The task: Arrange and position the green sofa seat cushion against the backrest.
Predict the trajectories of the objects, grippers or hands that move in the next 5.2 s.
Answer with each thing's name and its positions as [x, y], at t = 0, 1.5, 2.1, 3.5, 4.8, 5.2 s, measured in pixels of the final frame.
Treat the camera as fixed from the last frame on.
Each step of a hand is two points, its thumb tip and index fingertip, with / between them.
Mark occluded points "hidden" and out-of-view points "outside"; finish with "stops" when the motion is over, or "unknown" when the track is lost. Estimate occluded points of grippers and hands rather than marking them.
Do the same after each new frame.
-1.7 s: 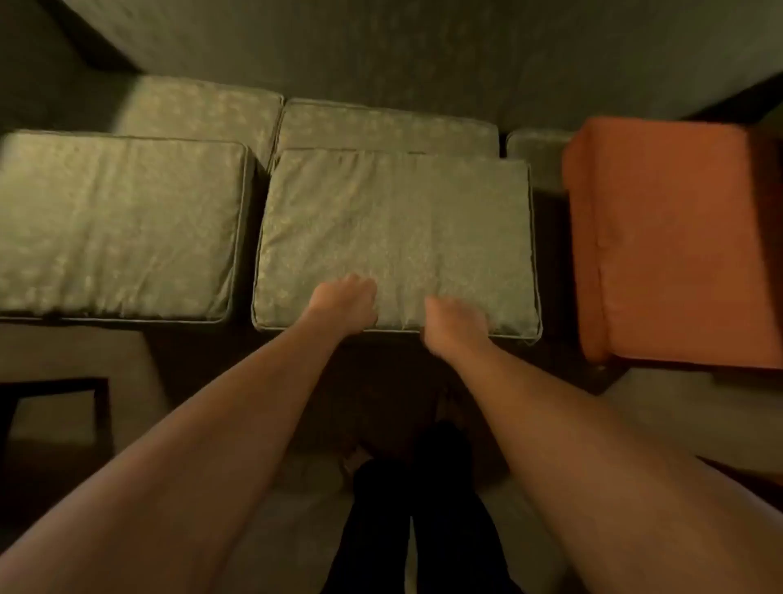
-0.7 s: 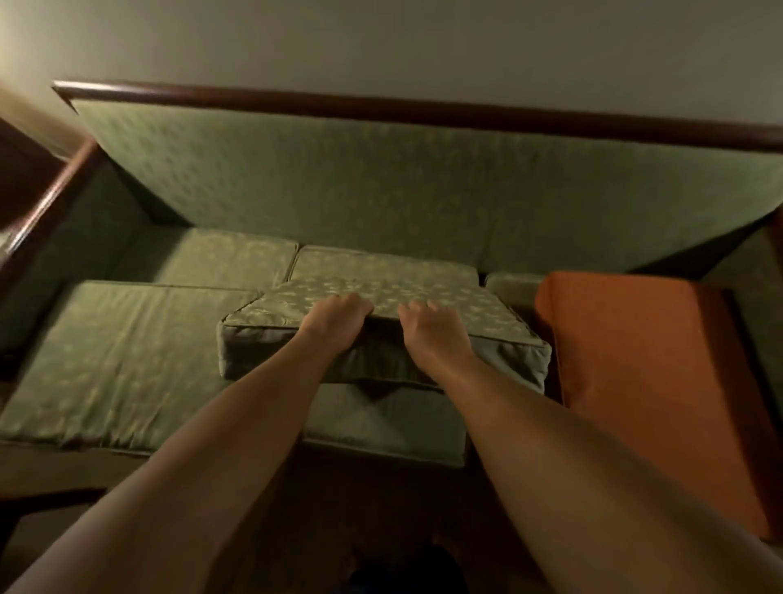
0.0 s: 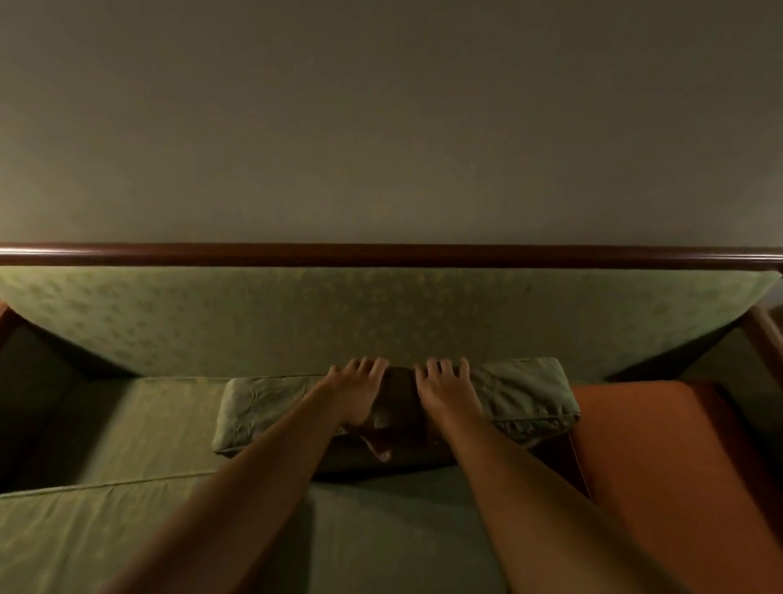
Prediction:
green patterned cushion: [398, 414] [340, 352] stops
green patterned cushion: [104, 533] [104, 533] [104, 533] [104, 533] outside outside
left hand: [383, 447]/[385, 364] [279, 412]/[266, 359] outside outside outside outside
right hand: [431, 408]/[422, 361] [304, 378]/[287, 355] outside outside outside outside

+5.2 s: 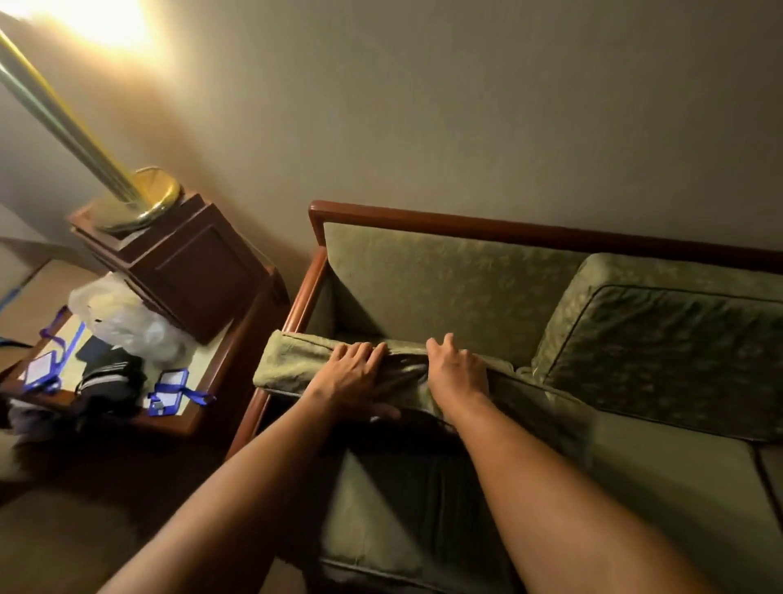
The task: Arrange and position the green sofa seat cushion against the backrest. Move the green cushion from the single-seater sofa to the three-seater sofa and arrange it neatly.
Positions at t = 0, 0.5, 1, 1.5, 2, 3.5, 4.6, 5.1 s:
green patterned cushion: [416, 392] [424, 372] [437, 316] [427, 279] stops
left hand: [397, 412]/[381, 340] [395, 317]/[398, 297] [411, 253]/[415, 221] [416, 260]/[413, 242] [303, 312]/[295, 287] outside outside outside
right hand: [438, 350]/[432, 347] [448, 357]/[444, 299] [472, 255]/[461, 217] [458, 258]/[449, 247] [330, 301]/[321, 278] outside outside outside

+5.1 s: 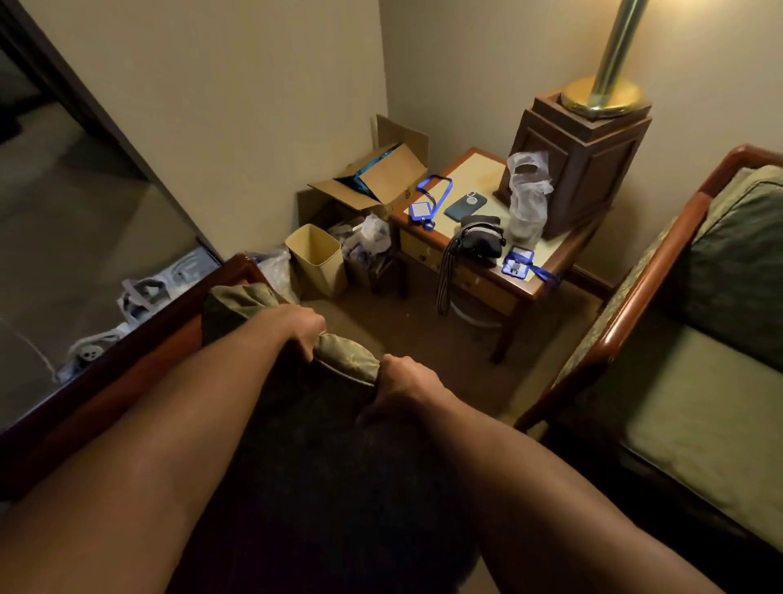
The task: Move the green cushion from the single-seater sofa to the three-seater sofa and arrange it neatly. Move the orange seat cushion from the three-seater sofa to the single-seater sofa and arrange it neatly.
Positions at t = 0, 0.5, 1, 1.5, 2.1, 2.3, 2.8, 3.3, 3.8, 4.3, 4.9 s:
green patterned cushion: [336, 441] [527, 499] outside outside hidden outside outside outside outside stops
left hand: [307, 360]/[313, 338] [561, 507]/[564, 474] outside unknown
right hand: [358, 422]/[380, 384] outside/[733, 551] unknown

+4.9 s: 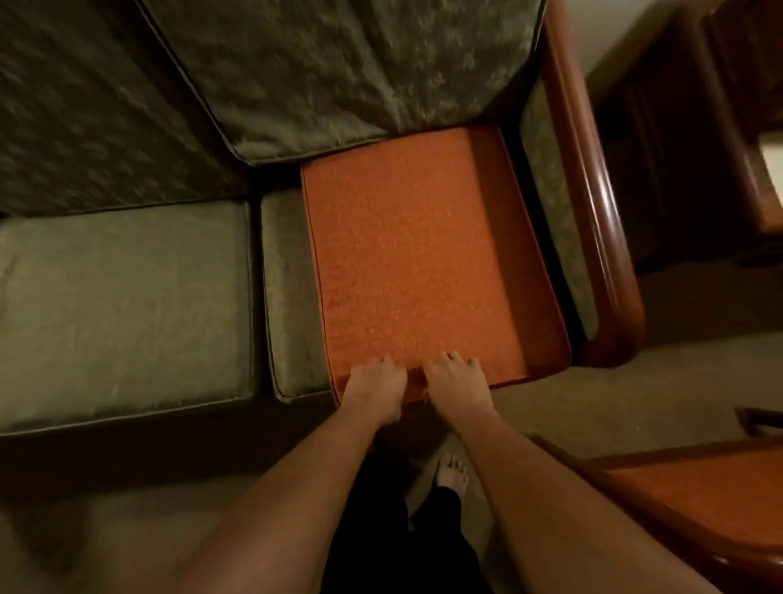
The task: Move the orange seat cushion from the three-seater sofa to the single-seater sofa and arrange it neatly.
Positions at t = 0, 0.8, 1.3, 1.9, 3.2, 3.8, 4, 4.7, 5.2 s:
green patterned cushion: [349, 67] [349, 67] [349, 67] [349, 67] [368, 46] [339, 26] stops
orange cushion: [428, 263] [420, 292] [418, 300] [418, 300] [418, 300] [418, 300] [418, 300] [418, 300] [449, 305]

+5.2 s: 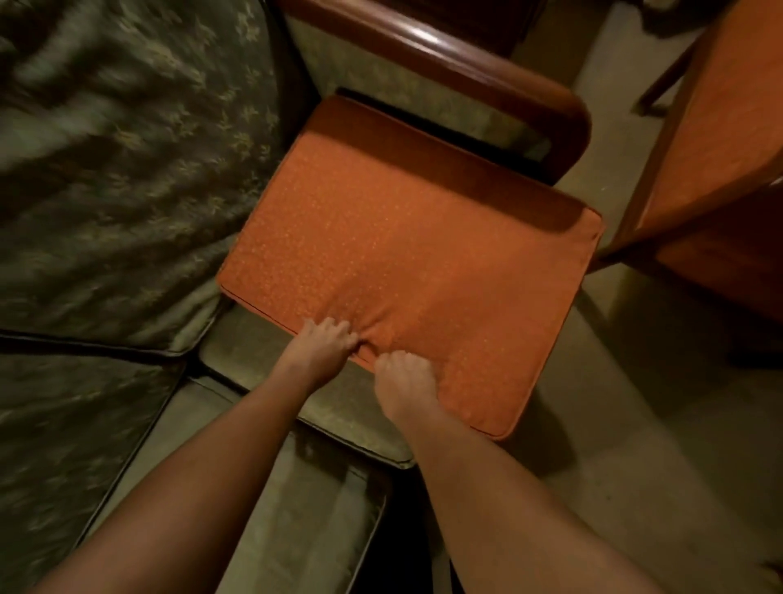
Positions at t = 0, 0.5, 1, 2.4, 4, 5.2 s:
orange cushion: [410, 263] [388, 261] [406, 240] outside outside outside
left hand: [342, 343]/[350, 338] [381, 250]/[367, 246] [360, 298]/[353, 140] outside outside outside
right hand: [389, 364]/[385, 369] [475, 265]/[472, 247] [468, 185]/[490, 132] outside outside outside

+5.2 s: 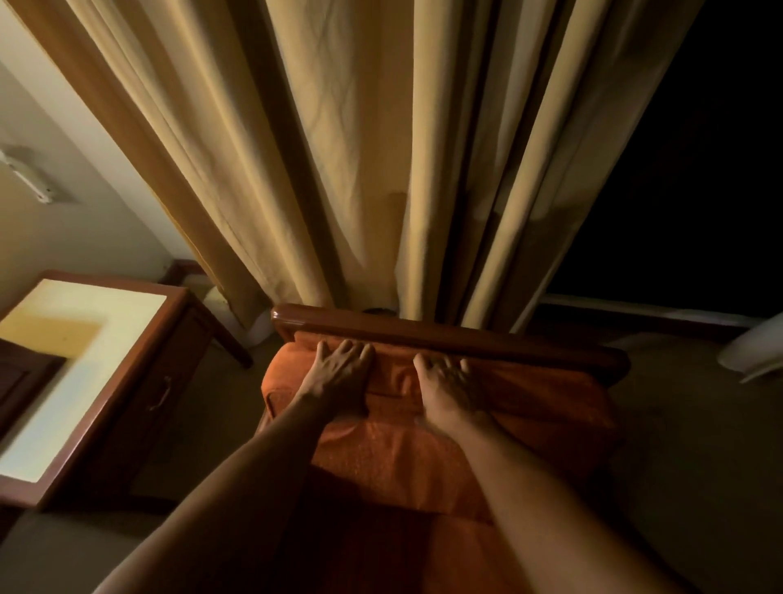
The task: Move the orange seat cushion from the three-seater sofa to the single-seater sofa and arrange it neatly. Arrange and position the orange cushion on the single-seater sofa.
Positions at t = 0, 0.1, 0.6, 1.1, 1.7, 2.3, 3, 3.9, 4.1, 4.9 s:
orange cushion: [422, 429] [424, 429] [423, 438] [421, 541] hidden hidden hidden hidden hidden hidden
left hand: [367, 409]/[369, 342] [371, 406]/[371, 341] [366, 391]/[366, 347] outside/[105, 540] unknown
right hand: [418, 403]/[417, 347] [420, 402]/[419, 345] [423, 402]/[417, 359] outside/[138, 547] unknown

